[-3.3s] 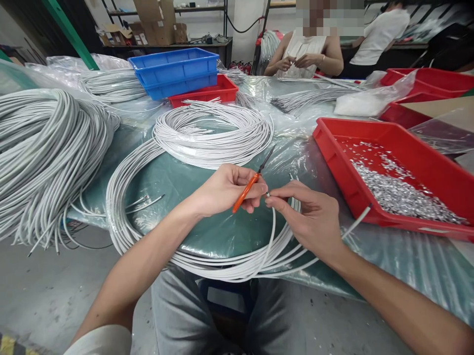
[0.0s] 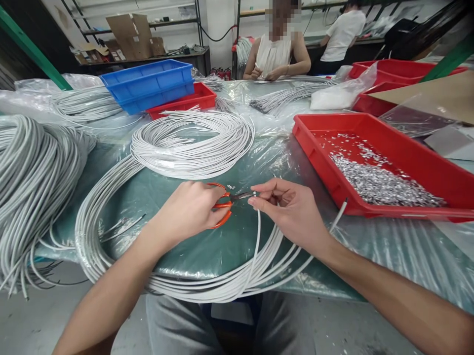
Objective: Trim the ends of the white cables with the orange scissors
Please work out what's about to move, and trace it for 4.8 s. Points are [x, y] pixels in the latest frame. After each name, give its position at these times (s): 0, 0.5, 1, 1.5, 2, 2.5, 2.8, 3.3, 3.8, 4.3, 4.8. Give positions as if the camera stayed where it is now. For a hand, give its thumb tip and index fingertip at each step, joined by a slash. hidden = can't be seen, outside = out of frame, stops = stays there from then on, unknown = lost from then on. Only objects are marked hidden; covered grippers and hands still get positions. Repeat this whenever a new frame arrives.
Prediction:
left hand: [223, 202]/[211, 209] [228, 205]/[210, 213] [230, 205]/[214, 212] [233, 212]/[211, 220] [233, 209]/[215, 219] [232, 211]/[213, 222] [232, 212]/[213, 221] [237, 214]/[212, 224] [240, 198]/[220, 210] [250, 208]/[249, 203] [238, 207]/[237, 211]
right hand: [249, 199]/[252, 192] [251, 198]/[253, 193] [251, 198]/[253, 194] [250, 201]/[251, 198] [247, 201]/[251, 197] [246, 202]/[251, 199] [246, 202]/[252, 198] [246, 201]/[253, 198] [245, 200]/[246, 186] [243, 208]/[244, 176] [241, 210]/[240, 181]

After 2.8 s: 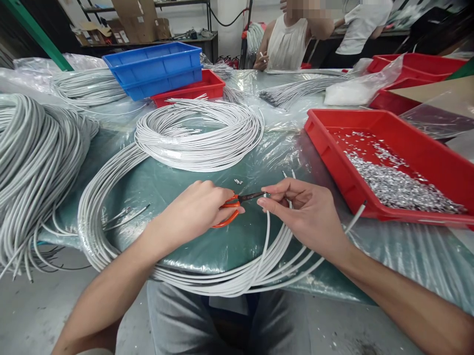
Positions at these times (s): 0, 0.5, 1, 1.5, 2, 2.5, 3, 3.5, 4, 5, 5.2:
orange scissors: [236, 203] [235, 204] [235, 191] [245, 189] [246, 197] [238, 197] [223, 168] [230, 174] [230, 177] [234, 181] [237, 184]
white cable: [264, 251] [264, 252] [262, 252] [261, 255] [262, 257] [264, 267] [265, 270] outside [259, 309] hidden hidden
looped bundle of white cables: [156, 274] [156, 274] [156, 274] [156, 274] [156, 274] [156, 274] [156, 274] [156, 274] [156, 274] [239, 242] [245, 235]
left hand: [241, 208]/[220, 216] [246, 210]/[219, 219] [252, 194]/[229, 204] [264, 205]/[261, 199] [249, 203]/[247, 207] [258, 203]/[247, 206] [231, 167]/[227, 176] [237, 171]/[232, 177] [237, 177]/[232, 182] [235, 177]/[228, 186] [238, 182]/[229, 189]
right hand: [257, 198]/[263, 194] [257, 197]/[264, 194] [257, 195]/[257, 181] [255, 204]/[257, 170] [252, 206]/[252, 176] [251, 210]/[248, 178] [254, 210]/[244, 191] outside [351, 291]/[336, 288] [243, 192]/[254, 210] [250, 190]/[261, 207]

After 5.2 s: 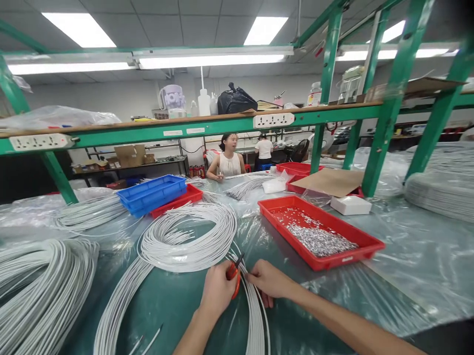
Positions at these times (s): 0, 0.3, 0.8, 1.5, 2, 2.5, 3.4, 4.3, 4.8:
orange scissors: [235, 273] [242, 274] [238, 261] [230, 260] [231, 260] [230, 258] [236, 261] [256, 284] [257, 288]
white cable: hidden hidden hidden hidden hidden [267, 321] [270, 325] [268, 336] outside
looped bundle of white cables: [256, 325] [259, 311] [253, 325] outside outside outside stops
left hand: [235, 270]/[230, 280] [243, 269]/[237, 278] [241, 254]/[236, 266] [234, 253]/[229, 265] [243, 254]/[238, 261] [245, 251]/[240, 261] [250, 257]/[248, 265] [260, 292]/[252, 287] [262, 292]/[252, 286]
right hand: [246, 276]/[257, 289] [248, 274]/[262, 288] [246, 272]/[259, 279] [244, 269]/[257, 279] [243, 268]/[252, 277] [243, 261]/[247, 277] [246, 268]/[254, 280] [257, 259]/[260, 263] [359, 351]/outside

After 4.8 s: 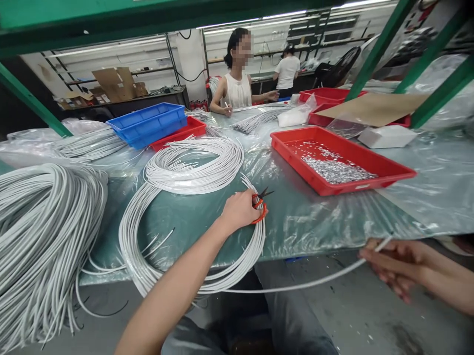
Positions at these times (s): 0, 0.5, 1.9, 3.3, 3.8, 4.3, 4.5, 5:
orange scissors: [260, 206] [255, 204] [241, 185] [242, 190] [241, 188] [246, 191] [246, 183] [251, 245]
looped bundle of white cables: [201, 285] [201, 285] [209, 281] [213, 282] [209, 284] [143, 269] [223, 277] [185, 280]
left hand: [264, 209]/[254, 205] [261, 206]/[253, 207] [254, 181]/[246, 189] [247, 187]/[237, 197] [244, 189]/[239, 196] [252, 194]/[243, 197] [257, 176]/[243, 188] [256, 260]/[245, 245]
right hand: [352, 249]/[372, 263] [279, 214]/[287, 222] [251, 182]/[256, 195] [255, 178]/[265, 189] [250, 188]/[265, 193] [247, 196]/[250, 201] [251, 194]/[252, 199] [257, 187]/[258, 190]

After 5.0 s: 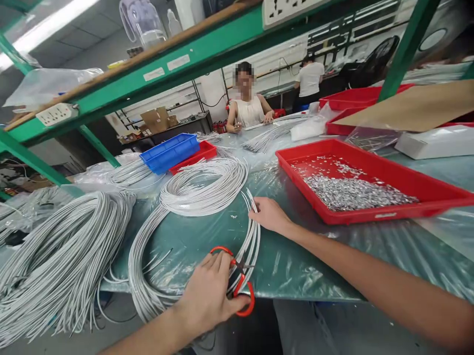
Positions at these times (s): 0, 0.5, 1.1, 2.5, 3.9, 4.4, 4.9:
orange scissors: [237, 276] [223, 268] [225, 250] [247, 213] [250, 221] [252, 225] [236, 214]
white cable: hidden hidden hidden [258, 246] [255, 264] [255, 257] [255, 247]
looped bundle of white cables: [167, 304] [169, 314] [159, 295] [189, 294] stops
left hand: [240, 295]/[230, 276] [221, 265]/[222, 265] [217, 249]/[221, 250] [254, 211]/[242, 219] [251, 220]/[241, 224] [259, 223]/[243, 226] [248, 213]/[229, 218]
right hand: [252, 212]/[253, 214] [251, 198]/[257, 203] [242, 193]/[241, 207] [250, 189]/[255, 199] [252, 196]/[254, 182] [252, 187]/[250, 190] [248, 193]/[247, 203]

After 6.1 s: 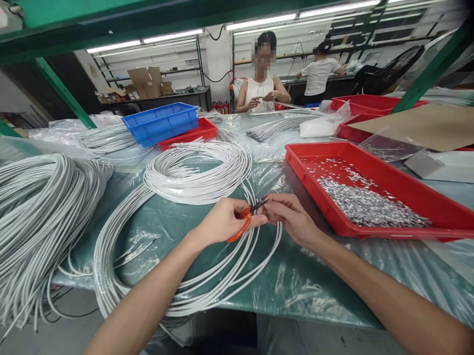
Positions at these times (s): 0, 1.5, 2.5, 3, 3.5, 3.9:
orange scissors: [246, 217] [242, 213] [235, 202] [235, 204] [241, 212] [239, 214]
left hand: [265, 221]/[241, 225] [260, 217]/[240, 225] [257, 200]/[248, 206] [254, 199]/[247, 205] [250, 216]/[234, 219] [247, 216]/[230, 219]
right hand: [264, 202]/[262, 215] [259, 202]/[257, 207] [252, 204]/[251, 210] [251, 205]/[250, 210] [258, 200]/[257, 206] [257, 202]/[255, 210]

